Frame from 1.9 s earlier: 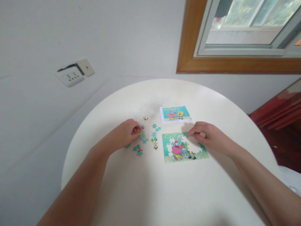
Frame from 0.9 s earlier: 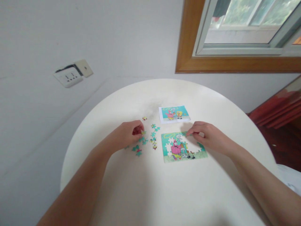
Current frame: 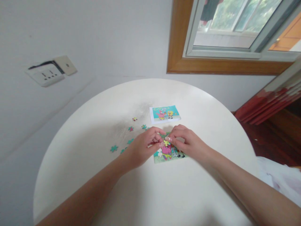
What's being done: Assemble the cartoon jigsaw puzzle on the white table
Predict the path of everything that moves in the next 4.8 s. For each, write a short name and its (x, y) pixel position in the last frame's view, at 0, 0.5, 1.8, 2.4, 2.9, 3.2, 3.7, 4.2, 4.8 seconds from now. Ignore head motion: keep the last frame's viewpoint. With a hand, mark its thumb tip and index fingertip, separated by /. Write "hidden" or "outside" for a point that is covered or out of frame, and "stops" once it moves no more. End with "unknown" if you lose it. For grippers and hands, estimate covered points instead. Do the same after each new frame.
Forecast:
yellow and green puzzle piece: (166, 143) (171, 138) (178, 138) (179, 140) (180, 143) (180, 144) (183, 137) (175, 137) (178, 136)
left hand: (162, 145)/(164, 136) (159, 142)/(163, 137) (165, 150)/(173, 147) (166, 151)/(173, 147) (165, 151)/(173, 147) (166, 150)/(173, 146) (165, 149)/(173, 146) (158, 144)/(165, 143) (158, 145)/(167, 143)
right hand: (168, 140)/(170, 146) (173, 134)/(175, 141) (180, 136)/(184, 140) (181, 137)/(186, 143) (182, 139)/(186, 145) (181, 140)/(186, 145) (183, 136)/(189, 141) (177, 133)/(181, 139) (180, 132)/(183, 138)

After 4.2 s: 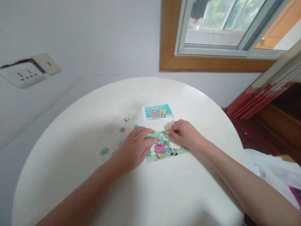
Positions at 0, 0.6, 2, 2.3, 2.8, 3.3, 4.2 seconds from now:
yellow and green puzzle piece: (168, 136) (171, 135) (172, 144) (172, 138) (172, 139) (175, 141) (175, 135)
left hand: (150, 144)/(158, 142) (151, 145)/(160, 143) (158, 153)/(168, 150) stops
right hand: (170, 132)/(174, 137) (173, 131)/(176, 136) (174, 139)/(178, 144) (174, 134)/(180, 139) (173, 136)/(178, 141) (176, 137)/(181, 143) (176, 134)/(176, 136)

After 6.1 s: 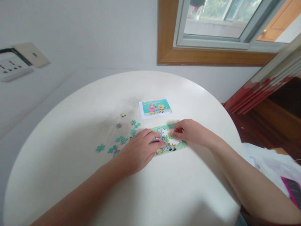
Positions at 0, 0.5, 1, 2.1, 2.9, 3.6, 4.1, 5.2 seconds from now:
yellow and green puzzle piece: (171, 136) (173, 135) (173, 137) (173, 139) (158, 145) (123, 132) hidden hidden
left hand: (156, 148)/(166, 145) (155, 148)/(166, 145) (155, 149)/(166, 146) (155, 148)/(166, 145) (158, 146)/(158, 147) (122, 130)/(122, 132) (123, 132)/(124, 131) (123, 144)/(126, 141)
right hand: (173, 134)/(178, 138) (175, 134)/(178, 137) (177, 137)/(173, 135) (179, 137)/(175, 140) (162, 141)/(162, 142) (166, 128)/(165, 131) (169, 125)/(168, 129) (136, 148)/(138, 142)

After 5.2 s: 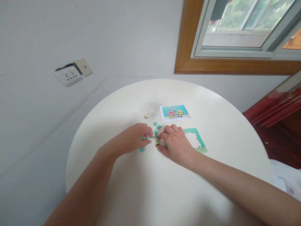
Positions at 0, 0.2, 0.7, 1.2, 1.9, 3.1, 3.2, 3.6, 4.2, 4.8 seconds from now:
yellow, white and black puzzle piece: (157, 143) (158, 142) (157, 143) (176, 141) (189, 139) stops
left hand: (148, 141)/(150, 138) (149, 141)/(152, 139) (153, 140)/(153, 143) (172, 136)/(172, 140) (180, 148)/(186, 144) stops
right hand: (159, 145)/(160, 140) (161, 144)/(159, 141) (161, 145)/(158, 141) (177, 139)/(182, 144) (191, 135)/(194, 141) (192, 135)/(196, 141) stops

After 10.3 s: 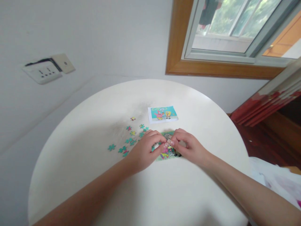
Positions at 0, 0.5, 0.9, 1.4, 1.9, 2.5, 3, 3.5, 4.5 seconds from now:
yellow, white and black puzzle piece: (169, 147) (134, 126) (135, 128) (136, 128) (136, 128) (136, 128) (136, 128) (136, 128) hidden
left hand: (166, 145)/(166, 147) (133, 123)/(132, 125) (133, 126)/(131, 128) (123, 128)/(124, 124) (121, 126)/(123, 124) (127, 130)/(128, 127) (127, 130)/(128, 128) (127, 131)/(128, 130) (122, 133)/(127, 132)
right hand: (170, 142)/(174, 149) (175, 135)/(174, 141) (178, 134)/(175, 139) (179, 131)/(178, 138) (179, 131)/(178, 137) (179, 132)/(179, 137) (179, 131)/(179, 137) (179, 131)/(179, 137) (131, 130)/(131, 130)

